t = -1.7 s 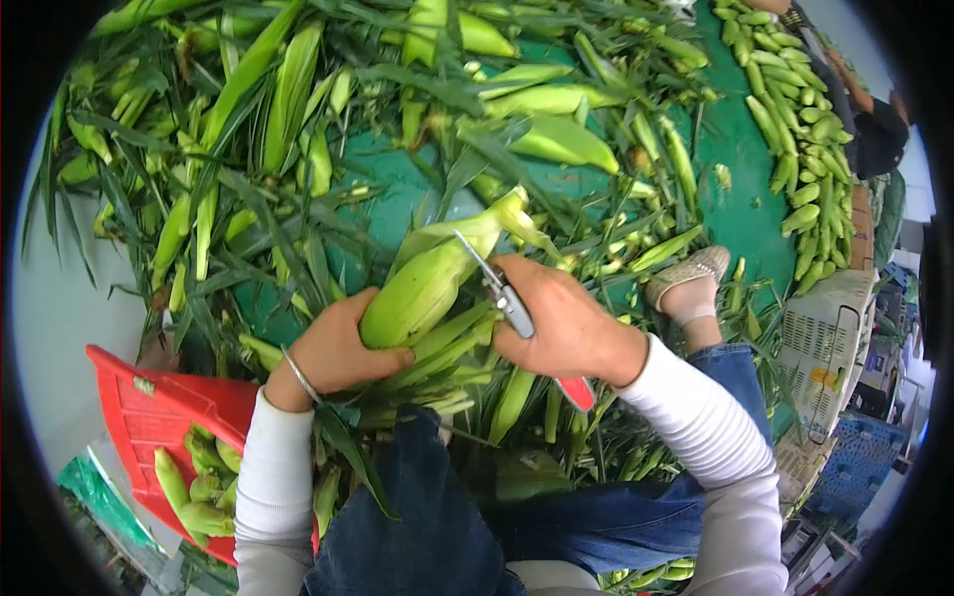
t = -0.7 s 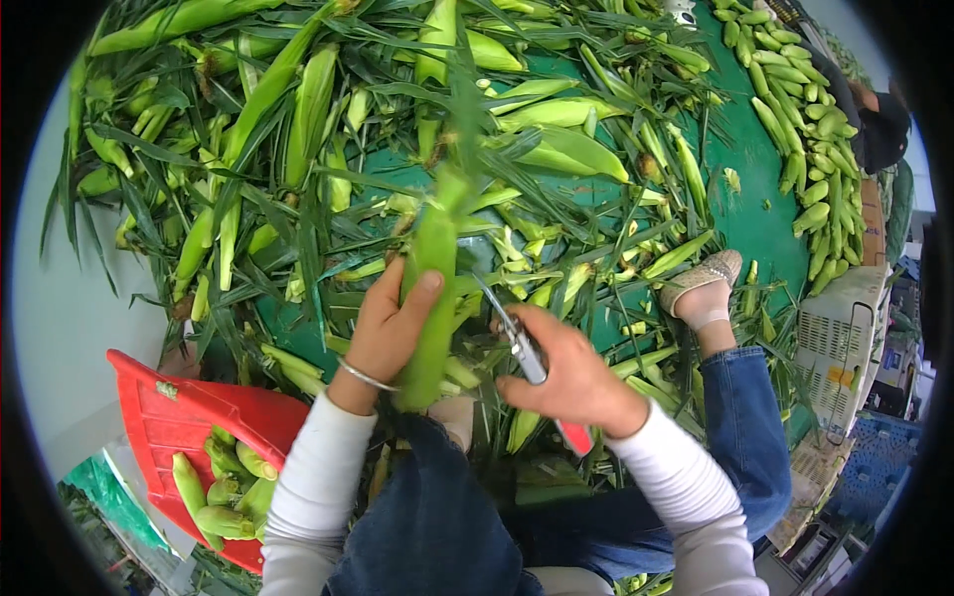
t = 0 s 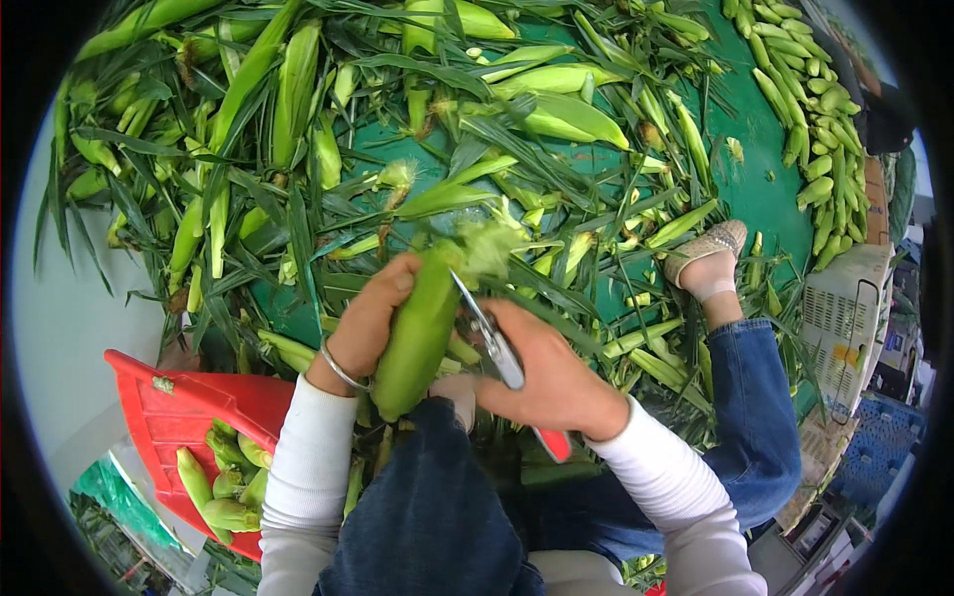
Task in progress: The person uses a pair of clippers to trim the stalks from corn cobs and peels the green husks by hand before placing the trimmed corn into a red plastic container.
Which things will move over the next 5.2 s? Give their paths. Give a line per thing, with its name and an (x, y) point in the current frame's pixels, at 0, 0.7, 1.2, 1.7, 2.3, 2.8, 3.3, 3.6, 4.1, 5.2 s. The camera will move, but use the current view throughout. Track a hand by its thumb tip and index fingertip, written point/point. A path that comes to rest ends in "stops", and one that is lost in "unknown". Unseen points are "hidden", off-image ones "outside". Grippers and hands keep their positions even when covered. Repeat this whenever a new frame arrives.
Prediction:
red and grey clippers: (501, 355) (525, 181) (570, 258) (609, 336) (498, 348) (521, 342) (562, 331) (556, 340) (566, 316) (502, 355)
green corn cob: (417, 331) (240, 377) (153, 397) stops
green corn cob: (422, 30) (422, 30) (422, 30) (390, 202) (353, 281) (366, 271) (384, 282) (408, 277) (396, 290) (185, 441)
green corn cob: (295, 89) (295, 89) (295, 89) (295, 89) (295, 89) (295, 89) (295, 89) (295, 89) (295, 89) (273, 83)
left hand: (404, 270)/(441, 263) (170, 484)/(171, 447) (489, 190)/(506, 184) (298, 181)/(321, 154) (233, 305)/(282, 217) (277, 260)/(311, 233) (304, 245)/(366, 219) (401, 249)/(419, 260) (414, 287)/(402, 258) (282, 145)/(258, 130)
right hand: (486, 382)/(474, 316) (519, 196)/(538, 165) (600, 448)/(592, 426) (598, 417)/(589, 375) (489, 380)/(475, 347) (500, 356)/(500, 324) (537, 344)/(539, 320) (550, 363)/(556, 304) (535, 341)/(535, 296) (508, 368)/(504, 335)

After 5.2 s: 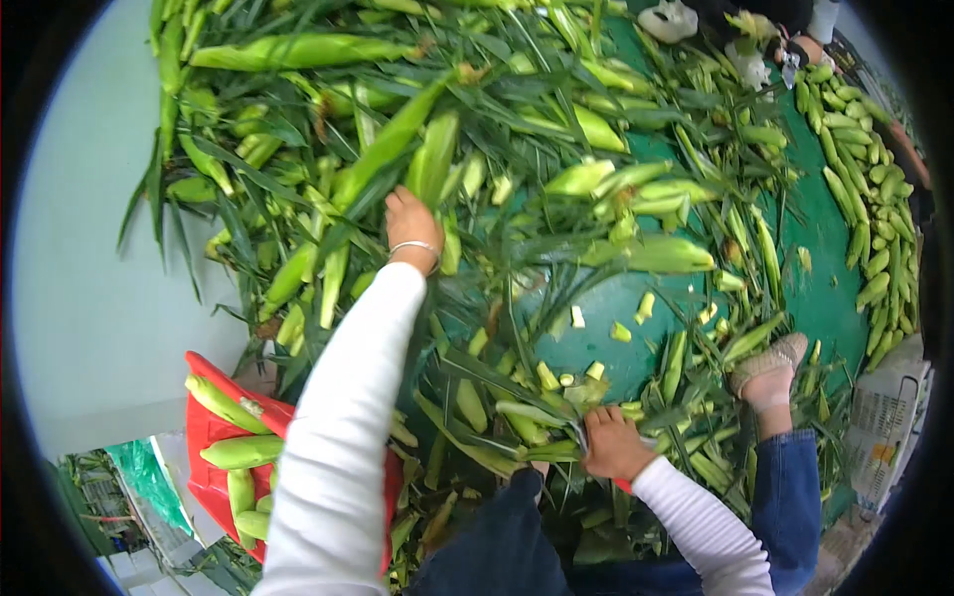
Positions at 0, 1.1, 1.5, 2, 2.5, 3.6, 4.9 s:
red and grey clippers: (586, 443) (629, 431) (701, 400) (673, 409) (650, 426) (679, 453) (644, 430)
green corn cob: (432, 158) (557, 404) (578, 434) (598, 372) (615, 391) (622, 368) (540, 393)
left hand: (428, 215)/(407, 194) (490, 433)/(504, 382) (491, 432)/(531, 384) (613, 372)/(609, 355) (620, 404)/(618, 363) (619, 374)/(613, 364) (450, 311)/(491, 308)
right hand: (589, 455)/(592, 425) (616, 445)/(621, 416) (672, 414)/(682, 379) (640, 414)/(672, 373) (660, 372)/(652, 359) (672, 460)/(676, 391) (621, 453)/(615, 414)

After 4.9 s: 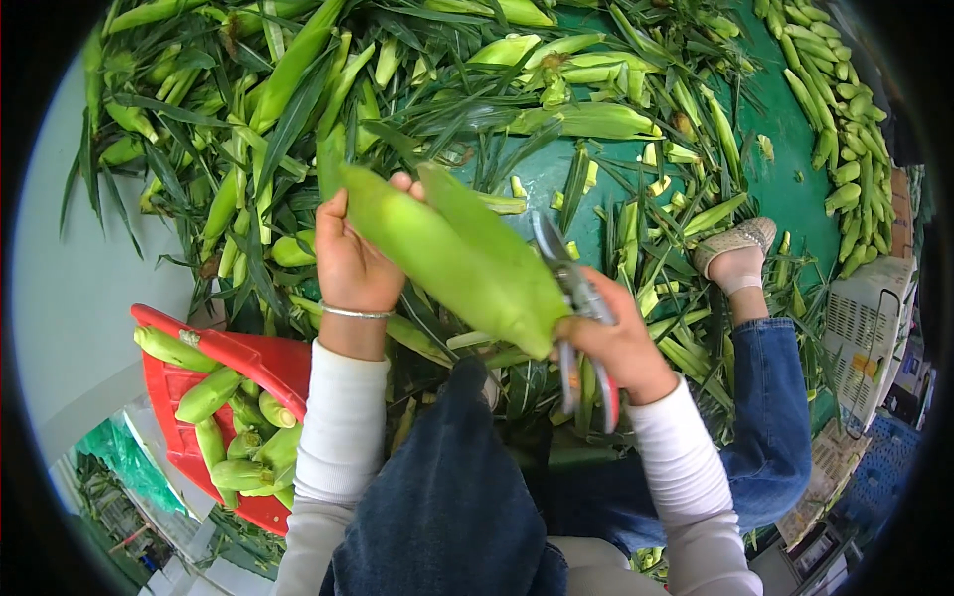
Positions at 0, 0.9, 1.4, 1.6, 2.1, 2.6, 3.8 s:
red and grey clippers: (581, 298) (623, 225) (584, 302) (576, 310) (576, 337) (493, 300) (520, 319)
green corn cob: (440, 261) (394, 252) (189, 460) (175, 440) stops
green corn cob: (295, 249) (295, 249) (295, 249) (295, 249) (222, 193) (318, 246) (371, 284)
left hand: (336, 194)/(376, 179) (308, 175)/(350, 155) (119, 411)/(122, 398) (233, 299)/(239, 273) (251, 207)/(227, 181) (212, 287)/(259, 246) (270, 275)/(310, 253)
right hand: (558, 328)/(544, 283) (585, 240)/(594, 214) (554, 324)/(560, 283) (553, 330)/(562, 290) (556, 361)/(560, 315) (473, 337)/(471, 269) (492, 344)/(485, 306)

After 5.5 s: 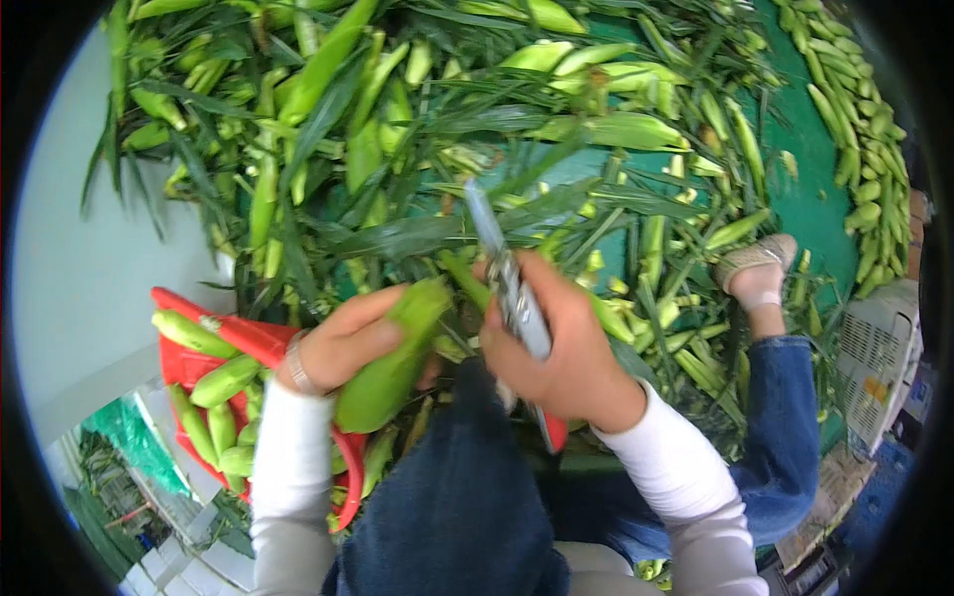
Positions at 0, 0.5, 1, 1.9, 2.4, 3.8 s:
red and grey clippers: (517, 305) (625, 121) (619, 285) (563, 289) (556, 297) (619, 339)
green corn cob: (394, 358) (296, 395) (238, 415) stops
green corn cob: (623, 131) (587, 127) (555, 265) (423, 227) (472, 204) (627, 243)
left hand: (398, 333)/(438, 311) (220, 362)/(227, 336) (515, 213)/(530, 211) (336, 220)/(362, 218) (477, 244)/(459, 209) (610, 351)/(577, 351)
right hand: (489, 338)/(488, 275) (638, 145)/(640, 124) (595, 294)/(578, 271) (542, 298)/(542, 267) (554, 324)/(542, 239) (591, 333)/(574, 239)

